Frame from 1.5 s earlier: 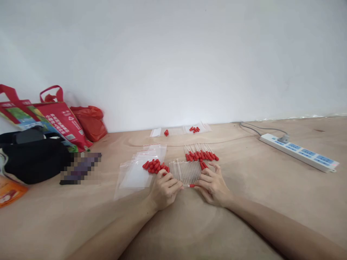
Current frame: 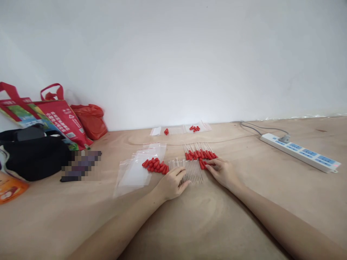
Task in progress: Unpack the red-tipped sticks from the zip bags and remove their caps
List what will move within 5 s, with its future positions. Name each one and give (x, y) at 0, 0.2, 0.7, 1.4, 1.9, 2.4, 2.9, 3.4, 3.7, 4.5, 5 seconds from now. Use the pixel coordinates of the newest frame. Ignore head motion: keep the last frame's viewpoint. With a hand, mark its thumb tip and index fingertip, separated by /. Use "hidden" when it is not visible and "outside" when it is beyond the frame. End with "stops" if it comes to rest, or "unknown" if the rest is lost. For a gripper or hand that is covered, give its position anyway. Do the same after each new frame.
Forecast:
red rubber cap: (214, 155) (214, 155) (214, 155) (189, 178) (190, 178) (190, 184) (200, 167) (206, 164) (205, 164) hidden hidden
clear glass tube: hidden hidden (208, 148) (180, 177) (182, 179) (182, 183) (172, 172) (178, 163) hidden hidden hidden
left hand: (188, 181)/(189, 174) (186, 183)/(188, 174) (174, 183)/(178, 178) (179, 178)/(183, 174) (182, 179)/(183, 179) (181, 182)/(180, 184) (168, 176)/(173, 171) (177, 167)/(182, 167) (184, 177)/(185, 171) (187, 182)/(187, 168) (179, 171)/(179, 158)
right hand: (208, 165)/(206, 165) (209, 164)/(207, 167) (208, 155)/(209, 154) (195, 178)/(190, 176) (190, 180)/(188, 177) (193, 185)/(193, 186) (204, 169)/(201, 168) (208, 163)/(209, 162) (206, 164)/(207, 164) (196, 158)/(196, 155) (204, 161)/(200, 158)

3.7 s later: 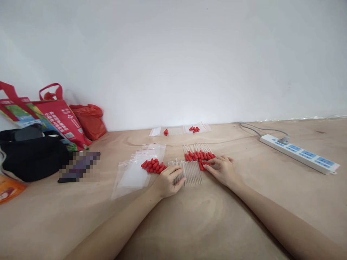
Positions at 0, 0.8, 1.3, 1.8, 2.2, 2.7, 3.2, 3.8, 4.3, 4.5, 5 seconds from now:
red rubber cap: hidden (198, 156) (199, 157) (191, 177) (189, 185) (190, 186) (191, 188) (209, 164) stops
clear glass tube: hidden (195, 148) (189, 152) (181, 178) (182, 186) (182, 187) (183, 188) (170, 164) (173, 167) hidden hidden
left hand: (183, 178)/(185, 172) (186, 183)/(186, 169) (178, 172)/(179, 159) (183, 179)/(184, 178) (182, 184)/(182, 186) (182, 184)/(181, 187) (182, 185)/(182, 188) (167, 172)/(173, 163) (175, 174)/(180, 164) (179, 180)/(182, 167) (177, 180)/(177, 169)
right hand: (205, 165)/(207, 165) (196, 159)/(195, 156) (204, 162)/(200, 159) (195, 183)/(191, 176) (192, 187)/(189, 185) (194, 188)/(192, 188) (195, 190)/(194, 191) (211, 166)/(205, 160) (212, 164)/(212, 165) (212, 164)/(210, 166) (210, 159)/(212, 158)

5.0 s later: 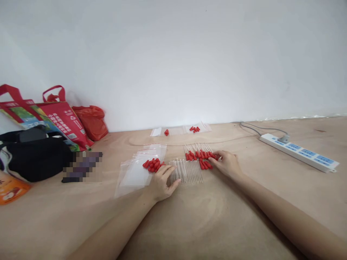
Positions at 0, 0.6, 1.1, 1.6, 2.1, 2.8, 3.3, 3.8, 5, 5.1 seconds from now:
red rubber cap: (214, 156) (214, 157) (193, 171) (192, 180) (191, 183) (213, 164) (209, 164) (209, 164) hidden hidden
clear glass tube: hidden (209, 149) (181, 171) (183, 180) (183, 183) (170, 161) (171, 168) hidden hidden hidden
red rubber cap: hidden hidden hidden hidden hidden hidden hidden hidden (195, 158) (193, 171)
clear glass tube: hidden hidden hidden hidden hidden hidden hidden hidden (187, 151) (182, 170)
left hand: (178, 179)/(178, 168) (178, 178)/(178, 170) (176, 173)/(179, 164) (180, 179)/(181, 180) (181, 181)/(181, 183) (165, 169)/(171, 160) (171, 172)/(175, 170) (182, 188)/(180, 173) (172, 175)/(175, 164) (176, 176)/(180, 166)
right hand: (211, 158)/(213, 157) (210, 156)/(210, 155) (199, 173)/(195, 170) (192, 182)/(192, 181) (194, 185)/(195, 187) (215, 159)/(211, 155) (211, 163)/(211, 163) (212, 161)/(211, 164) (200, 162)/(197, 161) (200, 172)/(194, 170)

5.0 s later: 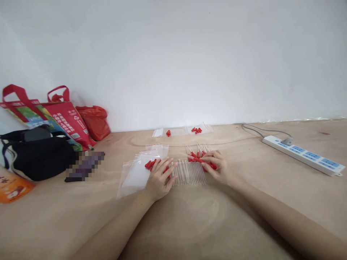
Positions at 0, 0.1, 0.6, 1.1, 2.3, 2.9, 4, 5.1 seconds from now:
red rubber cap: (197, 159) (196, 172) (194, 182) (194, 187) (213, 164) hidden hidden hidden
clear glass tube: (190, 152) (185, 171) (187, 183) (186, 187) (177, 168) hidden hidden hidden
red rubber cap: hidden hidden hidden hidden hidden (215, 156) (192, 179) (217, 167)
clear glass tube: hidden hidden hidden hidden hidden (210, 150) (183, 179) (173, 165)
left hand: (175, 176)/(178, 166) (178, 177)/(182, 167) (186, 184)/(187, 181) (182, 184)/(181, 186) (184, 180)/(182, 172) (175, 188)/(177, 179) (181, 180)/(182, 179) (170, 170)/(174, 169)
right hand: (203, 164)/(200, 162) (202, 173)/(197, 171) (193, 185)/(190, 180) (198, 187)/(197, 189) (213, 162)/(213, 162) (212, 155)/(215, 158) (191, 184)/(191, 177) (222, 162)/(222, 163)

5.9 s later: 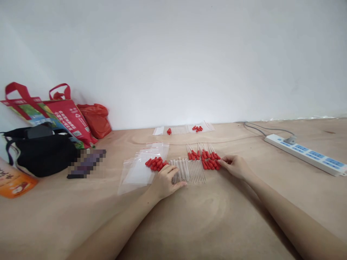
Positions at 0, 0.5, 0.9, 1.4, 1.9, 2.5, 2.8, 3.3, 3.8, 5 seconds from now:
red rubber cap: hidden (221, 163) (221, 162) (192, 178) (190, 183) (209, 165) (219, 165) (218, 166) (220, 164) hidden
clear glass tube: hidden hidden (217, 151) (182, 177) (183, 183) (172, 176) (173, 160) (176, 167) hidden hidden
red rubber cap: hidden hidden hidden hidden hidden hidden hidden hidden (215, 155) (190, 177)
clear glass tube: hidden hidden hidden hidden hidden hidden hidden hidden (211, 149) (183, 178)
left hand: (185, 183)/(181, 171) (180, 184)/(176, 171) (178, 182)/(176, 168) (179, 178)/(183, 170) (182, 181)/(182, 182) (169, 177)/(172, 176) (168, 167)/(175, 159) (181, 174)/(183, 172) (181, 186)/(180, 172) (182, 178)/(184, 178)
right hand: (219, 161)/(219, 165) (218, 156)/(221, 159) (219, 152)/(220, 158) (196, 179)/(195, 180) (194, 183)/(191, 183) (213, 169)/(208, 164) (219, 160)/(217, 154) (218, 162)/(219, 164) (216, 153)/(220, 157) (192, 179)/(188, 176)

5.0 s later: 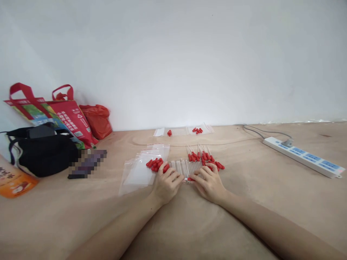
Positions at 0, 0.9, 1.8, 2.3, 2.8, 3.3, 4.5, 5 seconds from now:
red rubber cap: (191, 178) (193, 185) (221, 152) (220, 162) hidden hidden hidden hidden
clear glass tube: (184, 179) (186, 185) (175, 162) (177, 166) hidden hidden hidden hidden
red rubber cap: hidden hidden hidden hidden hidden hidden (202, 176) (193, 186)
clear glass tube: hidden hidden hidden hidden hidden (213, 150) (189, 175) (185, 186)
left hand: (183, 179)/(185, 179) (180, 181)/(180, 184) (173, 165)/(177, 168) (185, 178)/(184, 174) (180, 182)/(181, 178) (180, 181)/(181, 179) (180, 177)/(184, 168) (183, 184)/(182, 186)
right hand: (193, 180)/(189, 177) (198, 183)/(197, 185) (217, 154)/(217, 154) (216, 158)/(218, 161) (218, 154)/(218, 158) (214, 150)/(214, 152) (198, 175)/(199, 179) (193, 189)/(193, 188)

